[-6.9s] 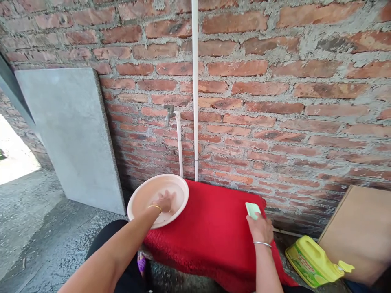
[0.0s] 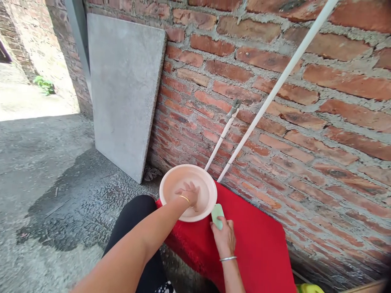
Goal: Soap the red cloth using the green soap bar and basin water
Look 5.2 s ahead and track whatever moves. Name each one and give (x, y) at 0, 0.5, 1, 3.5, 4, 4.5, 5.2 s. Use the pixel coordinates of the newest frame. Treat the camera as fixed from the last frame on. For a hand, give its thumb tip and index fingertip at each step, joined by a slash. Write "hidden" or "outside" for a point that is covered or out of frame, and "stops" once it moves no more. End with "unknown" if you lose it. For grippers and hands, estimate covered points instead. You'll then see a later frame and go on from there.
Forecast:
light green soap bar: (218, 216) (222, 219) (227, 222) (237, 246) (232, 251) (294, 283) outside

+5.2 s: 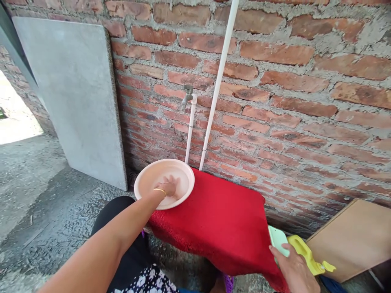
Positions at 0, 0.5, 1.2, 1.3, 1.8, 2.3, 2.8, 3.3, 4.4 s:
light green soap bar: (279, 242) (248, 232) (261, 233) (268, 232) (201, 215) (223, 206) (242, 204) (218, 195) (203, 195)
right hand: (271, 242)/(274, 241) (251, 247)/(252, 237) (258, 239)/(262, 238) (264, 233)/(269, 235) (205, 226)/(203, 218) (222, 213)/(225, 210) (241, 210)/(244, 208) (218, 203)/(220, 198) (205, 204)/(206, 198)

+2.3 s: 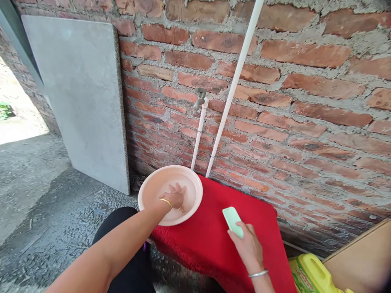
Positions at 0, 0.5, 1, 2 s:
light green soap bar: (233, 221) (254, 219) (227, 208) (212, 207)
right hand: (234, 230)/(235, 226) (254, 226)/(256, 223) (228, 217)/(229, 211) (213, 217)/(214, 211)

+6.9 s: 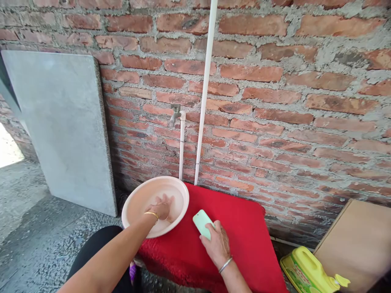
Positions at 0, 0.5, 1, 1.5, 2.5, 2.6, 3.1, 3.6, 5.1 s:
light green soap bar: (203, 224) (264, 230) (206, 216) (283, 247) (262, 242) (236, 237) (223, 238) (223, 235) (194, 216)
right hand: (205, 236)/(205, 228) (261, 232)/(267, 234) (204, 225)/(206, 220) (277, 248)/(276, 250) (258, 245)/(262, 245) (234, 245)/(237, 241) (222, 246)/(225, 241) (219, 243)/(223, 236) (190, 222)/(194, 219)

